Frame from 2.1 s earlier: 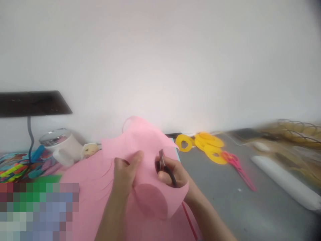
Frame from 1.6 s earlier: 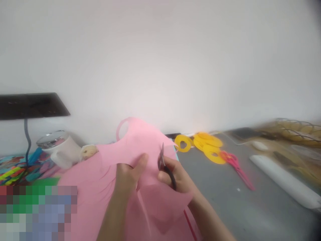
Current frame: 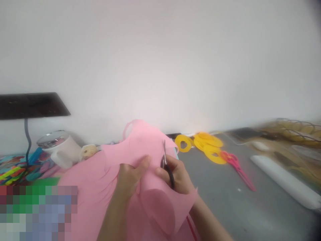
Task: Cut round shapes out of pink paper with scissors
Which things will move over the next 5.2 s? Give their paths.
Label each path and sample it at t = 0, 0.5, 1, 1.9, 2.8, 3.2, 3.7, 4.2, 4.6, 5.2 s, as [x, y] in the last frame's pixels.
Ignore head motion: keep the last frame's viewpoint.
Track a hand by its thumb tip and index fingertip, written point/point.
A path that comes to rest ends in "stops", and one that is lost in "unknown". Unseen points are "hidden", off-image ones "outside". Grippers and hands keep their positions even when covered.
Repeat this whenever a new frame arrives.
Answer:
pink paper sheet: [148, 150] [149, 151] [148, 151] [148, 152] [146, 152] [146, 153] [145, 153] stops
left hand: [149, 155]/[141, 146] [151, 159]/[145, 153] [150, 158]/[146, 152] [149, 157]/[146, 148] [149, 158]/[149, 154] [148, 160]/[146, 159] [146, 161]/[144, 161] [145, 162]/[143, 162] [145, 164]/[141, 171] [144, 167]/[138, 176]
right hand: [154, 167]/[160, 172] [155, 168]/[161, 168] [153, 168]/[161, 169] [152, 173]/[162, 169] [155, 175]/[160, 173] [152, 176]/[161, 172] [151, 175]/[160, 172] [155, 175]/[162, 174] [152, 179]/[162, 175] [150, 179]/[166, 176]

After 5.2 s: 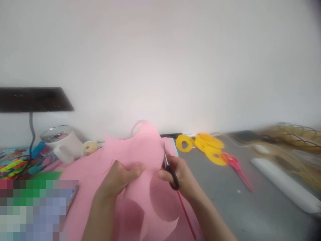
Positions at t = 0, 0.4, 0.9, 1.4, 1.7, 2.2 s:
left hand: [146, 165]/[139, 173] [146, 164]/[141, 170] [147, 158]/[145, 159] [147, 164]/[143, 166] [145, 165]/[142, 168] [143, 165]/[139, 169]
right hand: [152, 176]/[168, 174] [154, 176]/[163, 173] [154, 175]/[160, 172] [154, 180]/[164, 172] [154, 179]/[165, 172] [157, 180]/[168, 174]

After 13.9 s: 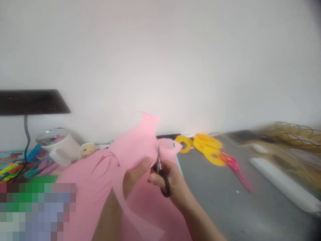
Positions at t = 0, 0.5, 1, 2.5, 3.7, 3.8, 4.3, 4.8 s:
right hand: [146, 178]/[157, 176] [148, 180]/[153, 177] [147, 178]/[156, 178] [145, 181]/[163, 178] [153, 181]/[153, 169] [153, 181]/[153, 170] [146, 181]/[157, 171] [147, 181]/[157, 173]

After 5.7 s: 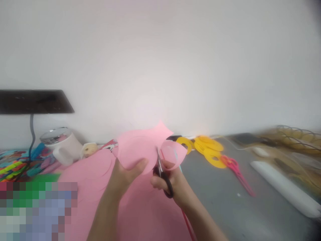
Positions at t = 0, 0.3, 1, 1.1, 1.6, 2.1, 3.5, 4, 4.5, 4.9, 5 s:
left hand: [147, 157]/[139, 142] [146, 156]/[137, 141] [143, 154]/[140, 148] [143, 153]/[141, 151] [145, 152]/[143, 153] [153, 160]/[148, 165] [149, 158]/[146, 164] [154, 156]/[149, 163] [154, 156]/[151, 162] stops
right hand: [152, 182]/[154, 173] [151, 182]/[154, 173] [150, 183]/[154, 172] [149, 182]/[153, 172] [145, 180]/[154, 183] [149, 179]/[154, 179] [149, 179]/[156, 183] [151, 175]/[153, 178] [148, 175]/[159, 177] stops

